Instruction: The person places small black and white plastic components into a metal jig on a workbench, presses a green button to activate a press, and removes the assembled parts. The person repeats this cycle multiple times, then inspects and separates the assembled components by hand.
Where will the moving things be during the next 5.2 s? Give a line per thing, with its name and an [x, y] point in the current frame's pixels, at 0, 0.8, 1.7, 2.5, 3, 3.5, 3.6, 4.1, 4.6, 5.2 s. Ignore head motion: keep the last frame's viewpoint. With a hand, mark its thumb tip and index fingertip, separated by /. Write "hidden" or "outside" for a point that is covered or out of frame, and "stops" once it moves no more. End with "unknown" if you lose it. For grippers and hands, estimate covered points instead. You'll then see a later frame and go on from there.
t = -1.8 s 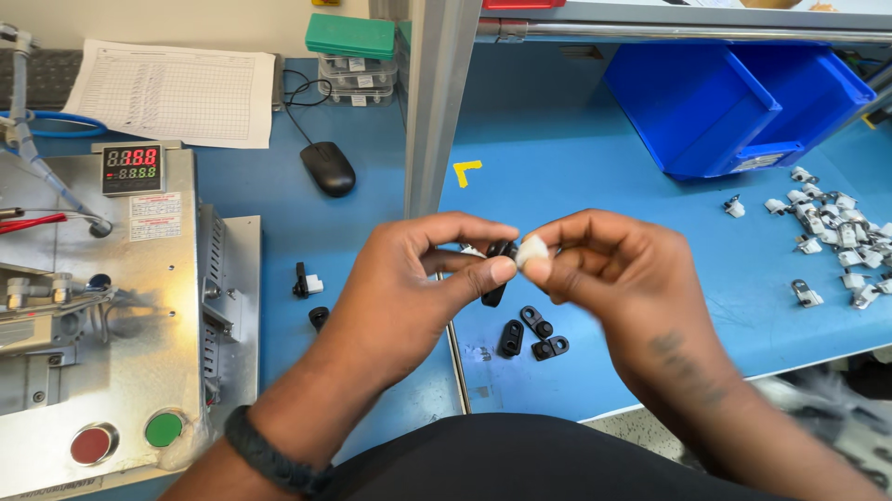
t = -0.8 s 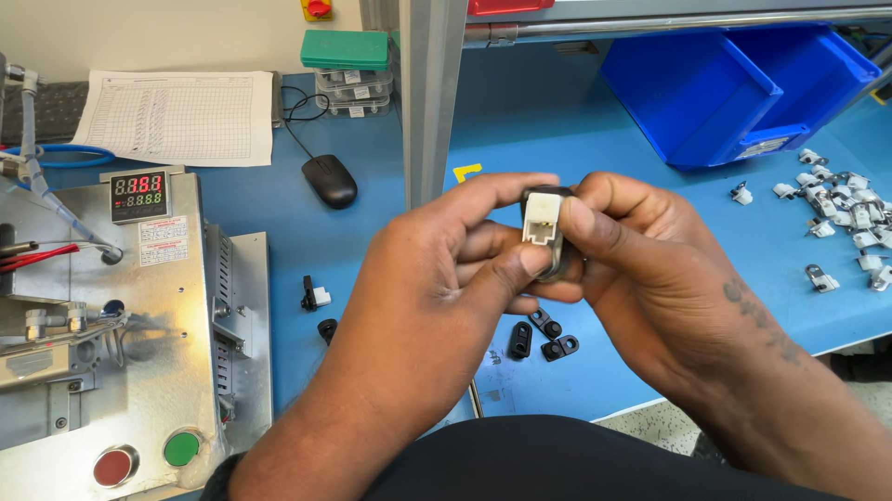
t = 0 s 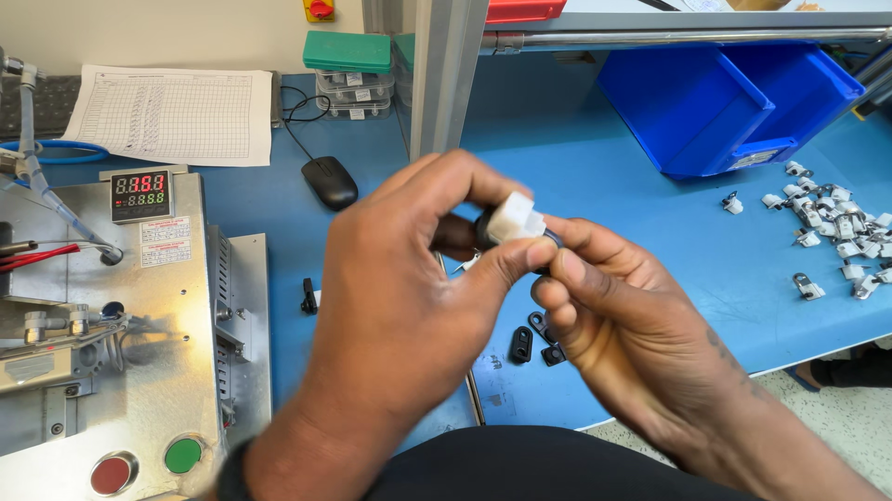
black rubber cover: [491, 230] [541, 242] [315, 344] [322, 359] stops
white plastic switch: [514, 221] [519, 269] [351, 334] [334, 353] stops
black rubber cover: [521, 345] [521, 345] hidden [512, 340] [500, 323] [493, 271] [494, 268] [523, 225] [569, 172] [618, 240]
white plastic switch: hidden hidden [476, 287] [581, 275] [549, 284] [534, 236] [541, 233] [558, 225] [601, 176] [607, 224]
left hand: [553, 241]/[515, 207] [525, 209]/[546, 217] [338, 338]/[334, 334] [517, 364]/[509, 340] [500, 339]/[497, 313] [502, 278]/[508, 240] [501, 266]/[502, 234] [537, 247]/[536, 202] [583, 203]/[570, 144] [608, 257]/[615, 198]
right hand: [572, 250]/[533, 221] [575, 241]/[561, 238] [464, 304]/[460, 286] [573, 285]/[570, 273] [543, 298]/[541, 282] [530, 249]/[524, 233] [536, 254]/[534, 231] [567, 218]/[547, 217] [625, 186]/[606, 162] [642, 217]/[618, 235]

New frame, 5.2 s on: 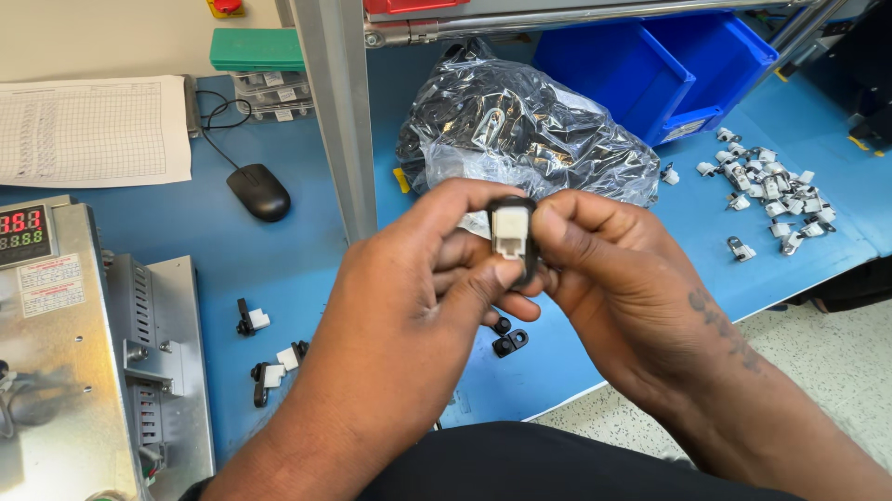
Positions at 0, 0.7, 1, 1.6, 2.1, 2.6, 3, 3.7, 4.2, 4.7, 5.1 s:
black rubber cover: [527, 244] [567, 212] [620, 219] [669, 214] [478, 204] [277, 398] [254, 327] stops
white plastic switch: [510, 230] [582, 200] [637, 213] [646, 265] [474, 223] [305, 370] [262, 317] stops
black rubber cover: [499, 324] [499, 324] [499, 324] [499, 324] [499, 324] hidden hidden [484, 312] [458, 283] [452, 264] [500, 203]
white plastic switch: hidden hidden hidden hidden hidden hidden [436, 265] [549, 282] [480, 264] [476, 252] [530, 192]
left hand: [515, 264]/[521, 200] [605, 227]/[574, 178] [656, 235]/[628, 211] [635, 216]/[626, 208] [443, 194]/[446, 185] [296, 379]/[289, 371] [431, 356]/[428, 341] [487, 327]/[482, 310] [454, 277]/[463, 266] [459, 255]/[464, 241] [522, 234]/[507, 168]
right hand: [549, 217]/[531, 235] [611, 237]/[575, 211] [655, 237]/[599, 197] [645, 220]/[626, 210] [501, 232]/[482, 209] [425, 300]/[414, 280] [438, 281]/[432, 254] [542, 298]/[562, 297] [484, 282]/[487, 263] [482, 269]/[486, 246] [542, 198]/[528, 195]

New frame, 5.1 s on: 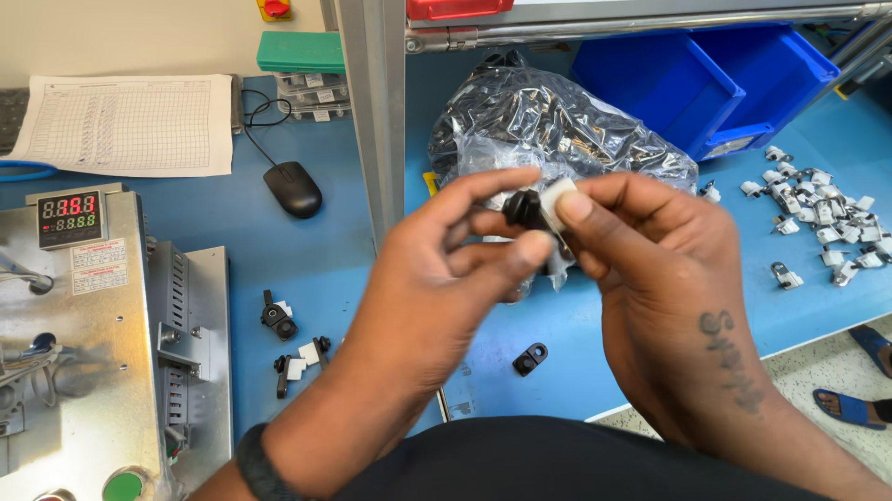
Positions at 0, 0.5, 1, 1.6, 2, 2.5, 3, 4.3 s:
black rubber cover: [527, 212] [525, 180] [548, 229] [494, 228] [567, 235] [563, 239] [505, 208] [296, 240]
white plastic switch: [559, 202] [533, 198] [540, 212] [519, 219] [541, 289] [538, 271] [487, 212] [300, 250]
left hand: [547, 245]/[536, 176] [533, 237]/[534, 156] [541, 253]/[544, 209] [545, 250]/[523, 199] [564, 238]/[540, 231] [537, 218]/[563, 221] [463, 188]/[492, 164] [477, 375]/[479, 354]
right hand: [570, 209]/[556, 204] [560, 220]/[557, 205] [572, 240]/[553, 232] [563, 263]/[529, 230] [612, 233]/[586, 190] [591, 253]/[578, 238] [503, 260]/[516, 185] [511, 270]/[502, 259]

